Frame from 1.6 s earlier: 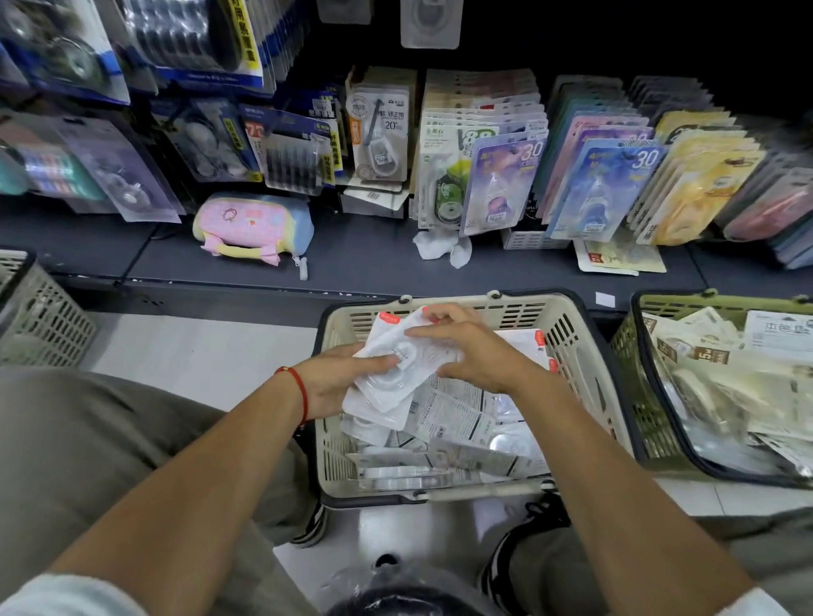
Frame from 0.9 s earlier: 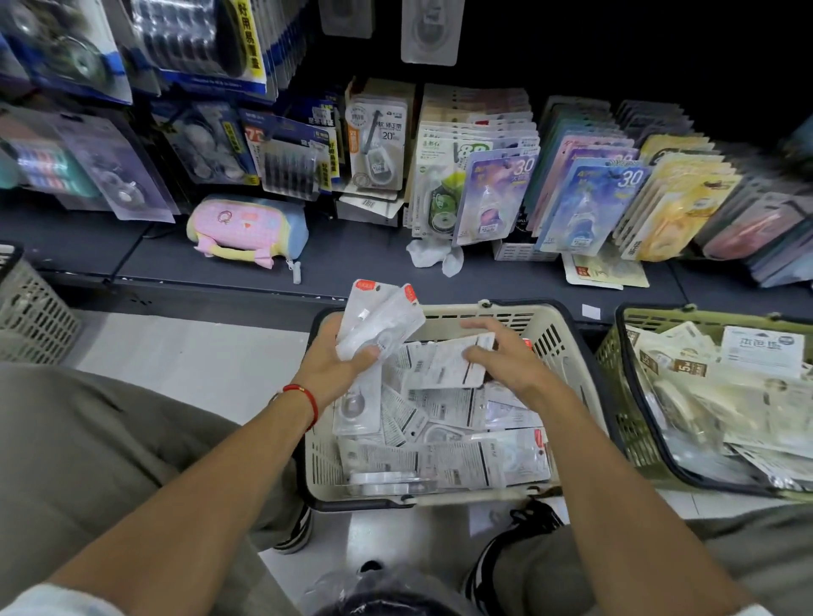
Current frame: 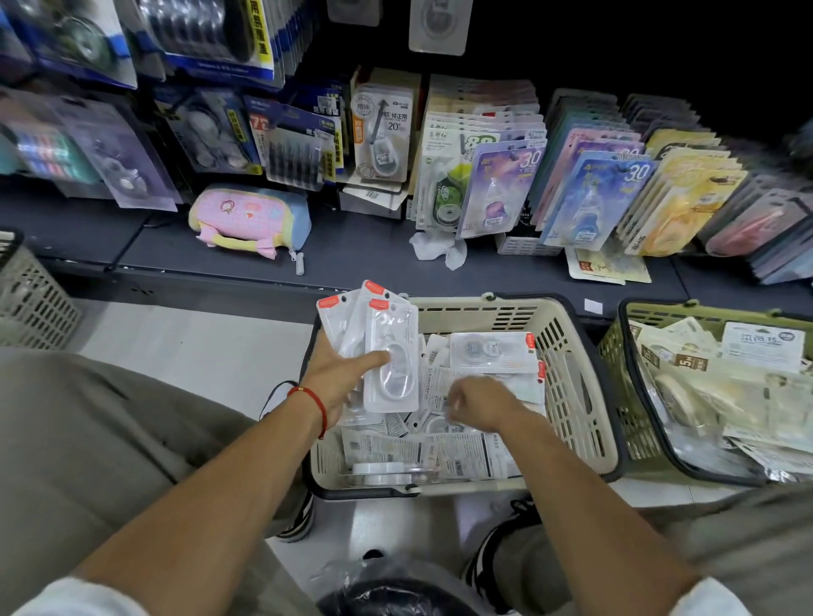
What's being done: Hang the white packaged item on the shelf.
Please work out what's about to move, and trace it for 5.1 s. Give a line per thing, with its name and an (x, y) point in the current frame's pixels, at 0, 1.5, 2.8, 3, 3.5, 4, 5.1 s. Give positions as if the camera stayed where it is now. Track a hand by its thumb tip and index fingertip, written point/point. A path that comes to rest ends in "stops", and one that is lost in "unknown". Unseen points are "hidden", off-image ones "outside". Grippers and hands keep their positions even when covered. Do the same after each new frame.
white correction tape pack: hidden (460, 127) outside outside outside hidden hidden
white correction tape pack: (391, 356) (408, 193) (340, 82) (349, 86) (410, 40) outside outside
white correction tape pack: (366, 311) hidden outside outside (340, 24) (339, 39) (439, 42)
white correction tape pack: (339, 330) hidden outside outside (298, 22) (279, 3) (343, 61)
left hand: (395, 356)/(366, 325) (422, 135)/(426, 109) (342, 49)/outside (363, 67)/(296, 11) (363, 70)/(342, 31) (355, 70)/(324, 30) (365, 89)/(347, 48)
right hand: (444, 410)/(449, 403) (492, 184)/(427, 110) outside (463, 18)/(498, 3) (427, 47)/(438, 58) outside/(483, 8) (454, 46)/(454, 40)

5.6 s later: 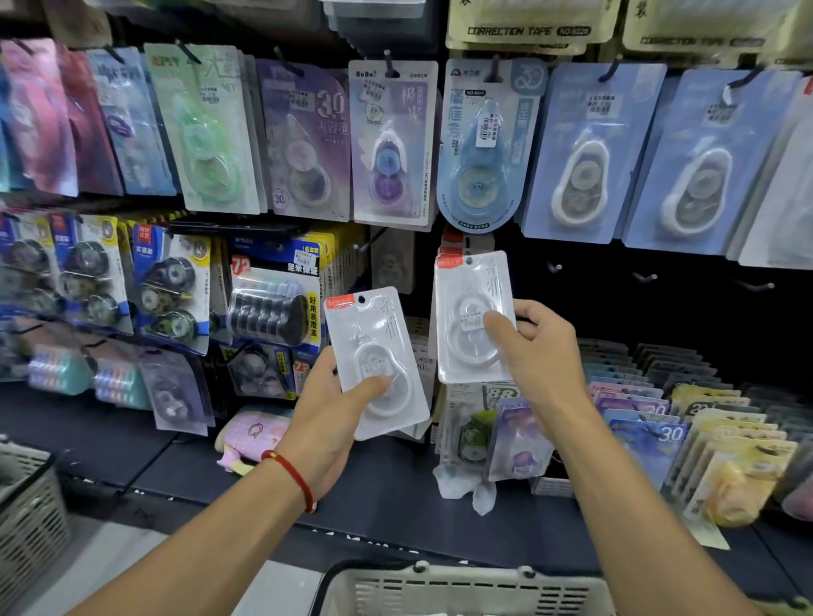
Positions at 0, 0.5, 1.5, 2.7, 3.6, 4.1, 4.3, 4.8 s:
white correction tape pack: (475, 318) (464, 299) hidden hidden hidden hidden hidden hidden
white correction tape pack: (376, 362) (392, 366) (459, 320) (460, 339) stops
left hand: (386, 381)/(377, 345) (402, 388)/(391, 351) (409, 393)/(394, 356) outside/(351, 604) outside outside outside outside
right hand: (490, 312)/(489, 305) (420, 365)/(422, 359) (500, 324)/(498, 321) outside outside outside outside outside

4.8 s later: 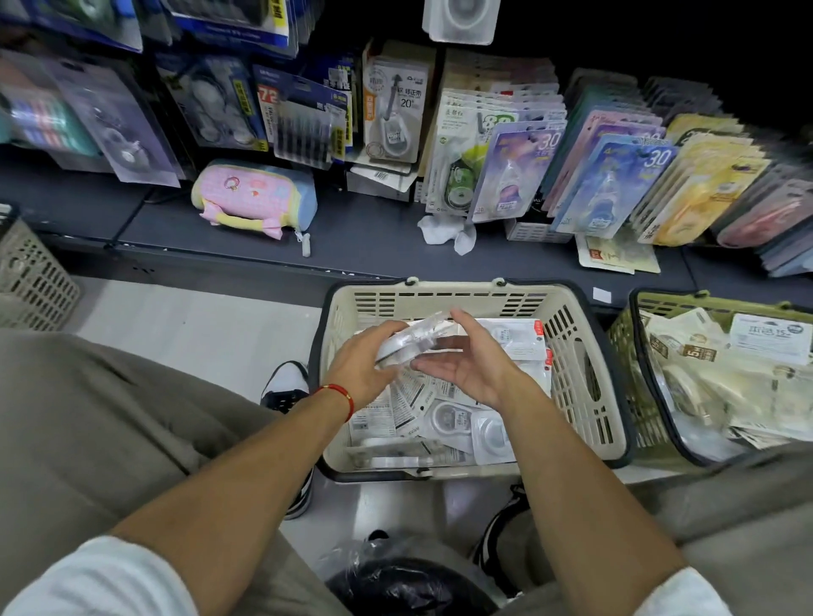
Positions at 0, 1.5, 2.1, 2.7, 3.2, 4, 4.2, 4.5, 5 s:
white correction tape pack: (512, 338) (504, 337) (515, 279) (525, 72) outside outside outside outside outside
white correction tape pack: hidden (411, 336) (412, 302) (433, 92) (418, 59) outside outside (396, 8) (448, 32)
white correction tape pack: (426, 345) (406, 309) (391, 274) (418, 19) outside outside outside outside outside
white correction tape pack: (409, 338) (381, 318) (367, 288) (381, 63) (376, 29) outside outside outside outside
left hand: (406, 367)/(408, 325) (417, 363)/(392, 321) (408, 313)/(396, 287) (434, 92)/(437, 70) (449, 50)/(422, 18) (398, 13)/outside (390, 10)/outside (398, 23)/outside (409, 1)/outside
right hand: (445, 309)/(423, 337) (510, 348)/(512, 365) (536, 271)/(538, 273) (543, 42)/(541, 64) outside/(520, 3) outside outside (474, 17)/(490, 14) (463, 38)/(470, 29)

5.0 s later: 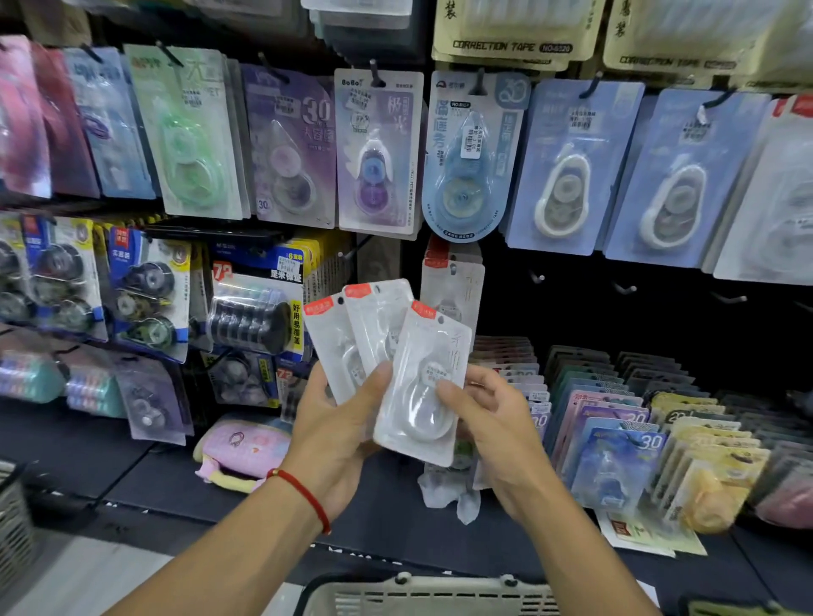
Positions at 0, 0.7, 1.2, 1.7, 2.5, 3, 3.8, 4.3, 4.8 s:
beige shopping basket: (438, 599) (438, 599) (438, 599) (438, 599) (438, 599) (438, 599) (438, 599) (438, 599) outside
white correction tape pack: (424, 382) (460, 351) (452, 328) (452, 309) hidden hidden hidden hidden hidden
white correction tape pack: (379, 325) (375, 362) (364, 355) (396, 362) (458, 328) (461, 287) hidden hidden hidden
white correction tape pack: (334, 345) (323, 349) (309, 343) (338, 347) (350, 353) (412, 357) (449, 325) (447, 367) (447, 367)
left hand: (390, 370)/(373, 340) (378, 369)/(364, 344) (365, 365)/(347, 342) (392, 375)/(380, 345) (366, 374)/(355, 345) (410, 384)/(394, 347) (425, 414)/(418, 344) (437, 388)/(458, 326) outside/(371, 565)
right hand: (438, 383)/(445, 369) (468, 345)/(474, 334) (465, 312)/(473, 308) (400, 382)/(410, 368) (463, 332)/(477, 326) (422, 372)/(422, 358) (466, 342)/(478, 326) (511, 417)/(504, 409) outside/(576, 607)

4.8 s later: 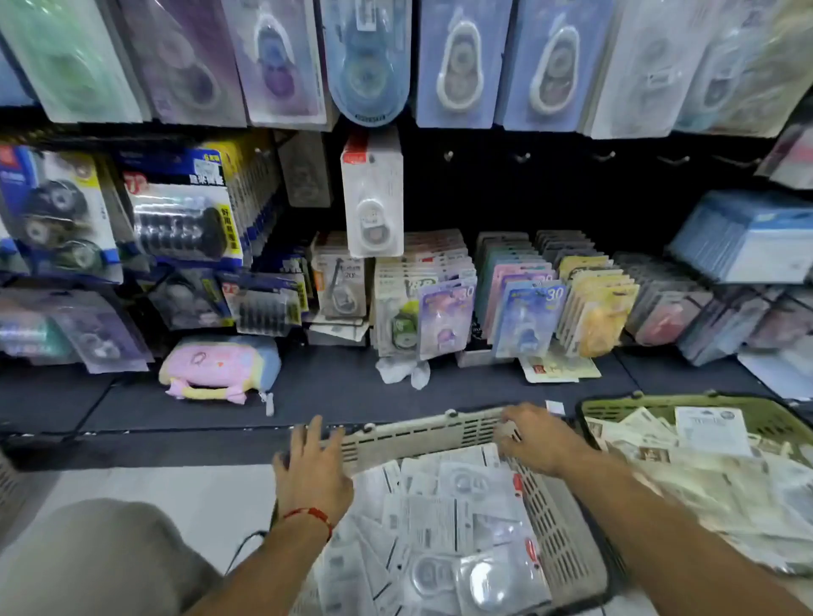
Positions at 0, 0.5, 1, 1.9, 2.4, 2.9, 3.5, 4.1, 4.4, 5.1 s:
beige shopping basket: (445, 521) (443, 530) (478, 510) (486, 503) stops
white correction tape pack: hidden hidden hidden hidden hidden hidden hidden (517, 511) (540, 474) (524, 335)
white correction tape pack: hidden hidden hidden hidden hidden (517, 488) (466, 501) (456, 497) (449, 464) (486, 307)
white correction tape pack: hidden hidden hidden (525, 584) (474, 477) (437, 502) (438, 514) (415, 494) (409, 451) (463, 281)
white correction tape pack: hidden hidden hidden (423, 482) (442, 510) (411, 486) (418, 481) (396, 487) (391, 456) (433, 311)
left hand: (342, 471)/(342, 424) (351, 497)/(325, 443) (386, 480)/(364, 433) (425, 498)/(422, 484) (452, 480)/(450, 487) (449, 525)/(430, 494) (444, 486)/(460, 499) (438, 518)/(427, 495) (429, 484)/(411, 451) (459, 339)/(457, 297)
right hand: (502, 436)/(501, 420) (528, 502)/(541, 460) (490, 519)/(488, 484) (517, 587)/(505, 548) (493, 484)/(503, 473) (511, 521)/(529, 469) (493, 533)/(447, 474) (537, 540)/(539, 496) (549, 494)/(540, 468) (533, 337)/(529, 296)

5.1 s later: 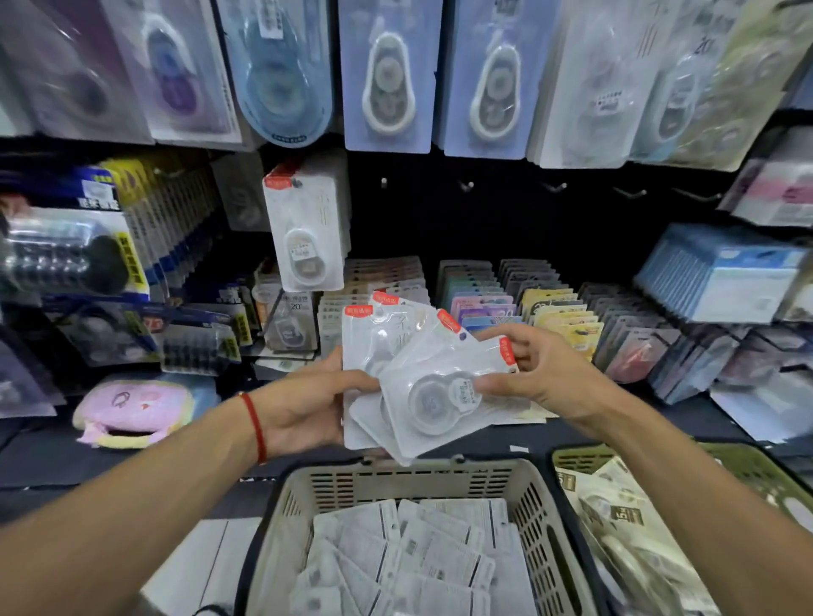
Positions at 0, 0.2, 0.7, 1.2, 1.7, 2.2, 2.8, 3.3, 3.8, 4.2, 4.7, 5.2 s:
white correction tape pack: (451, 396) (433, 393) (402, 303) (389, 242) (375, 222) (354, 156) (354, 156) (354, 156) hidden hidden hidden hidden
white correction tape pack: (419, 353) (410, 330) (350, 284) (250, 234) (210, 214) (268, 217) (343, 208) (350, 196) (340, 143) (340, 143) hidden hidden
white correction tape pack: (396, 320) (376, 300) (323, 248) (264, 191) (251, 183) (306, 196) (315, 261) (293, 250) (320, 262) (356, 263) (396, 242) (392, 225)
white correction tape pack: (361, 356) (379, 330) hidden hidden hidden hidden hidden (247, 231) (274, 242) (297, 246) (299, 253) (299, 252)
left hand: (387, 390)/(392, 338) (412, 368)/(426, 338) (398, 313)/(394, 285) (305, 255)/(263, 223) (298, 248)/(252, 219) (351, 269)/(307, 235) (307, 250)/(309, 239) (282, 244)/(273, 228) (309, 248)/(301, 236) (323, 255)/(315, 243) (296, 254)/(290, 234) (300, 256)/(294, 235)
right hand: (472, 389)/(471, 339) (450, 382)/(448, 329) (403, 323)/(416, 308) (407, 259)/(409, 237) (394, 225)/(406, 223) (380, 247)/(373, 248) (394, 263)/(398, 262) (408, 232)/(412, 243) (373, 277)/(372, 270) (365, 286)/(373, 286) (403, 255)/(411, 258) (403, 271)/(430, 242)

